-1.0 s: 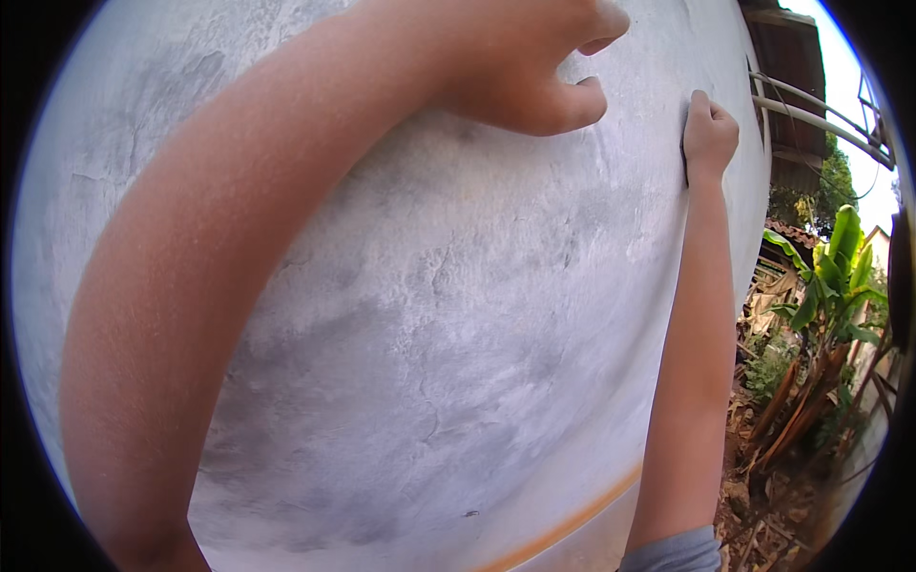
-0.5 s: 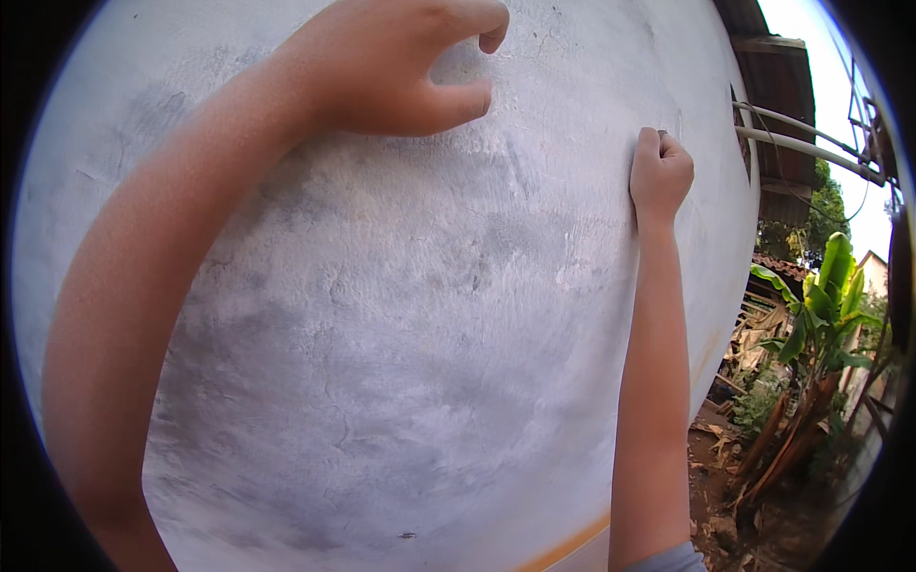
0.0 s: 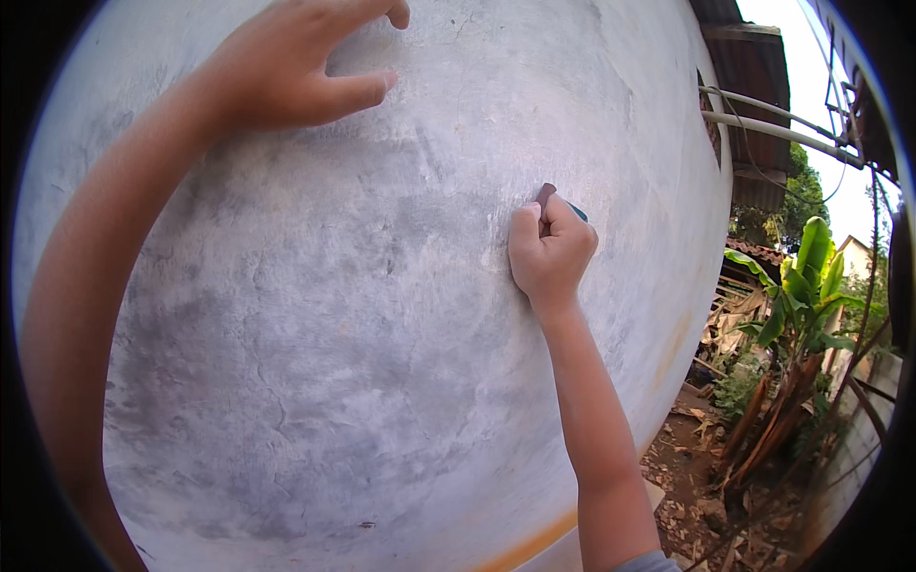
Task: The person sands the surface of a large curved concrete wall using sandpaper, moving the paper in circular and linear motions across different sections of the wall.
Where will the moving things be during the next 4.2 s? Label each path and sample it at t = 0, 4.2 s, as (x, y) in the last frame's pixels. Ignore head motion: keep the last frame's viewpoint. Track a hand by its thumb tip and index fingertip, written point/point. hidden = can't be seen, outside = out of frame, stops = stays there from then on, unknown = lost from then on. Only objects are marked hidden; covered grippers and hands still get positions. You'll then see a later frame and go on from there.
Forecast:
left hand: (379, 86)/(383, 23) (419, 24)/outside
right hand: (529, 208)/(540, 241) outside/(466, 10)

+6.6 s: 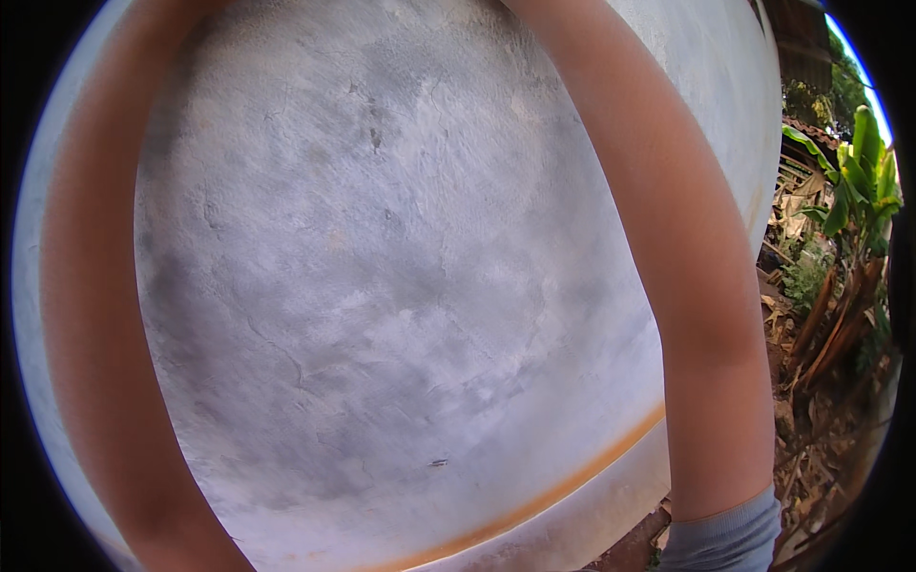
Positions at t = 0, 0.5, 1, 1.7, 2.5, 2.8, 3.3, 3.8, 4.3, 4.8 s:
folded brown sandpaper with blue backing: hidden (423, 44) (470, 5) outside (489, 27) outside (495, 0) (483, 96) outside outside
right hand: outside (380, 30)/(422, 42) outside outside (470, 17)/(497, 42) outside outside (461, 82)/(488, 109) outside/(505, 13) outside

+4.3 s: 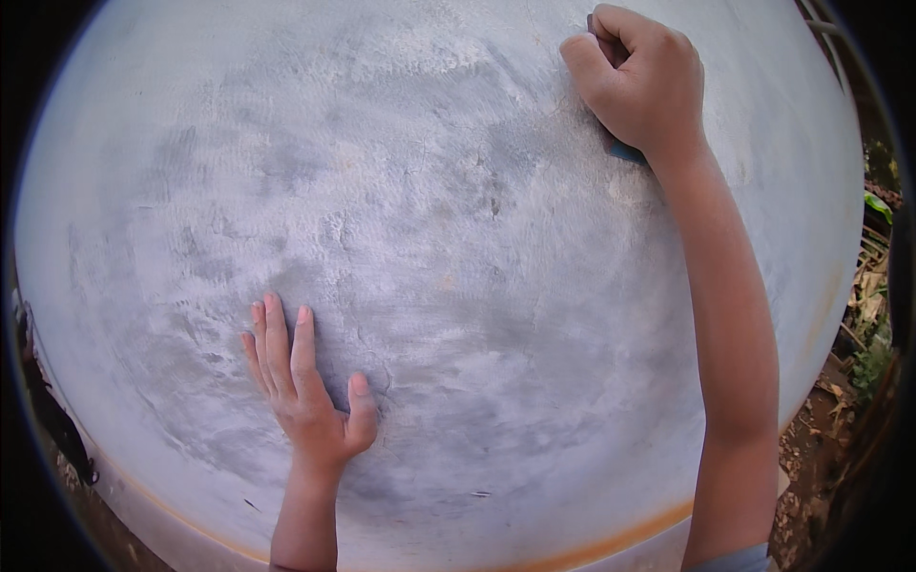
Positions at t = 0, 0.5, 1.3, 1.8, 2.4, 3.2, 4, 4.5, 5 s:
folded brown sandpaper with blue backing: (613, 53) (606, 17) (565, 126) outside (571, 111) (581, 311) (585, 334) (593, 347) (604, 347)
left hand: (349, 372)/(300, 310) (348, 371)/(305, 309) (358, 212)/(332, 145) (382, 181)/(356, 113) (359, 181)/(343, 110) (394, 187)/(364, 93) (566, 301)/(595, 216) (384, 484)/(322, 428) (293, 417)/(253, 377)
right hand: (589, 41)/(612, 69) (582, 7)/(601, 32) (549, 115)/(574, 134) outside (557, 98)/(578, 122) (553, 337)/(571, 355) (550, 364)/(570, 378) (565, 363)/(589, 383) (582, 362)/(607, 384)

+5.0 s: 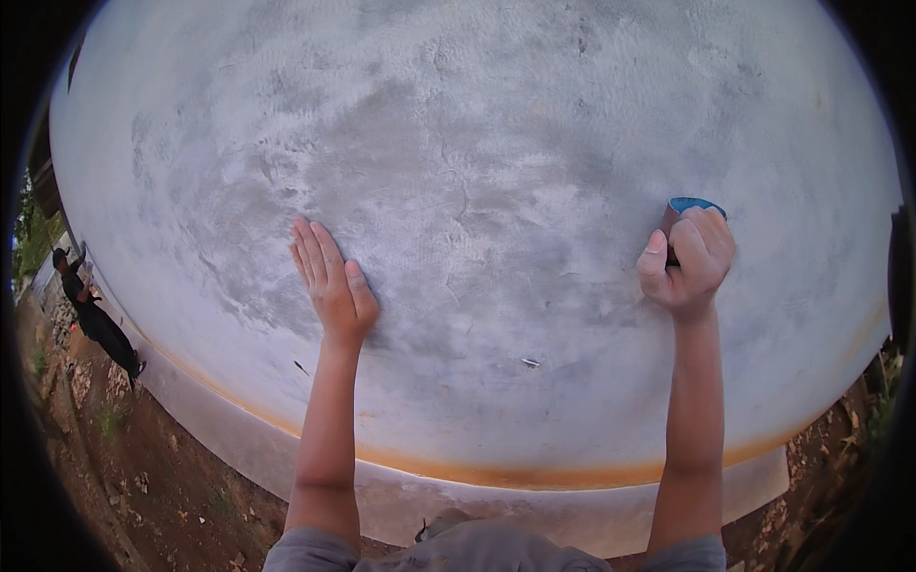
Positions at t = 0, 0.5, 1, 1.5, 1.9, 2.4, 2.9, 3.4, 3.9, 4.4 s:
folded brown sandpaper with blue backing: (684, 219) (706, 333) (669, 375) (661, 355) (653, 371) (640, 396) (588, 405) (643, 422) (665, 404) (632, 386)
left hand: (351, 263)/(315, 221) (395, 360)/(356, 319) (409, 366)/(368, 322) (470, 355)/(427, 303) (485, 344)/(452, 293) (458, 370)/(425, 313) (369, 329)/(341, 290) (381, 340)/(374, 307) (375, 342)/(366, 317) (463, 364)/(448, 337)
right hand: (660, 229)/(682, 261) (711, 326)/(703, 353) (678, 360)/(671, 384) (661, 347)/(657, 370) (664, 365)/(653, 385) (641, 396)/(629, 407) (618, 388)/(609, 394) (644, 417)/(634, 412) (650, 401)/(640, 409) (636, 374)/(624, 393)

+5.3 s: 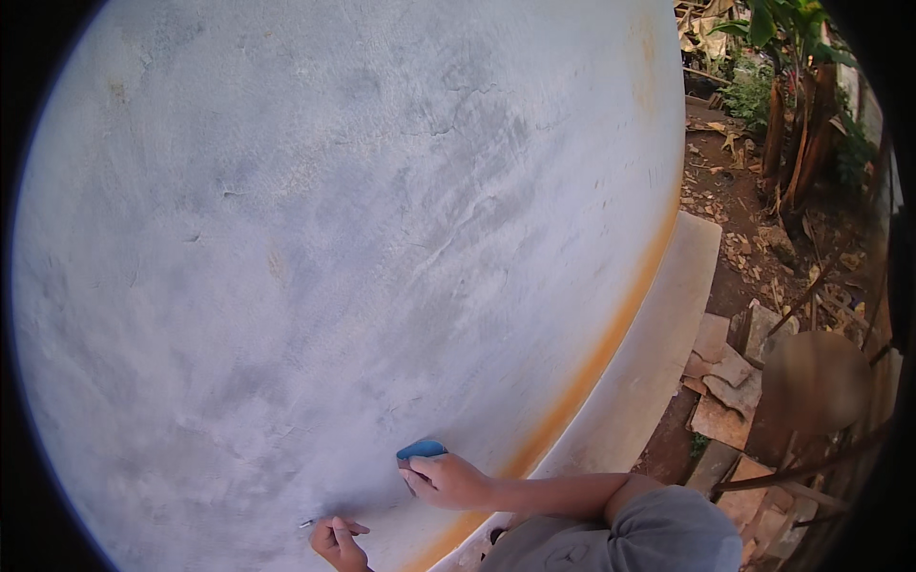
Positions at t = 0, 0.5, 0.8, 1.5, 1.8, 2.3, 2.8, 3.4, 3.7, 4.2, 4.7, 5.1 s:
folded brown sandpaper with blue backing: (419, 456) (442, 437) (424, 468) (445, 437) (423, 480) (430, 459) (419, 441) (420, 507) (420, 512) (426, 517) (421, 485) (427, 481)
left hand: (336, 518)/(350, 523) (374, 490)/(386, 498) (383, 494)/(394, 499) (390, 514)/(400, 517) (397, 514)/(403, 518) (394, 518)/(402, 523) (387, 519)/(397, 523) (419, 523)/(411, 507) (420, 523)/(410, 509) (415, 532)/(407, 522) (345, 538)/(342, 536) (352, 539)/(352, 534)
right hand: (397, 463)/(417, 472) (430, 444)/(443, 454) (402, 470)/(419, 479) (429, 457)/(441, 464) (413, 486)/(432, 493) (419, 469)/(434, 478) (401, 459)/(417, 468) (425, 516)/(425, 512) (421, 523)/(427, 511) (418, 520)/(421, 498) (416, 469)/(421, 465) (416, 472)/(426, 468)

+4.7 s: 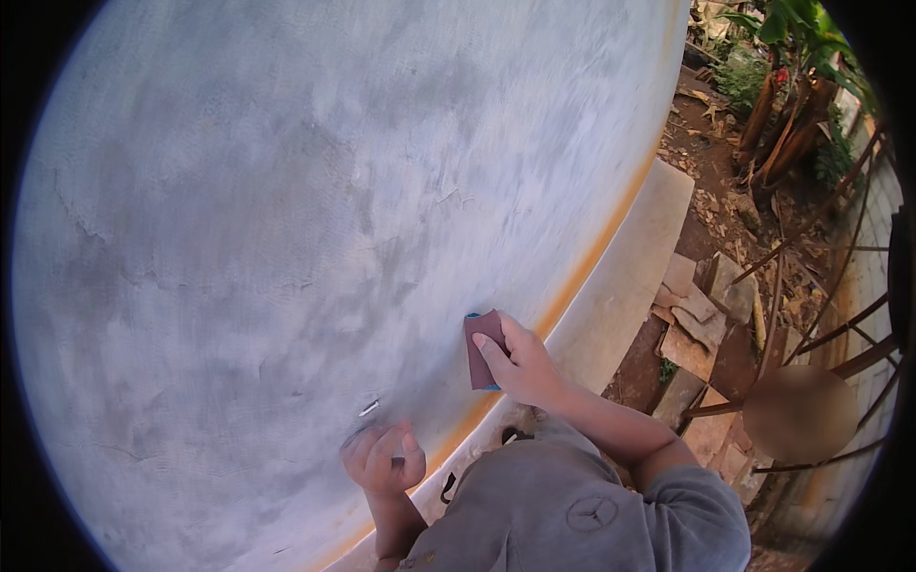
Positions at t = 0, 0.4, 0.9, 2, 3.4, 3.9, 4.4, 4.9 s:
folded brown sandpaper with blue backing: (485, 349) (496, 340) (477, 346) (474, 353) (440, 353) (453, 316) (453, 330) (450, 337)
left hand: (404, 430)/(401, 427) (409, 431)/(408, 425) (410, 432)/(409, 426) (404, 424)/(389, 413) (393, 421)/(391, 425) (399, 421)/(398, 425) (405, 410)/(408, 415) (410, 405)/(413, 410)
right hand: (481, 328)/(483, 326) (486, 328)/(492, 326) (480, 334)/(488, 329) (473, 344)/(482, 334) (452, 359)/(458, 351) (473, 333)/(480, 331) (473, 335)/(481, 331) (467, 344)/(476, 338)

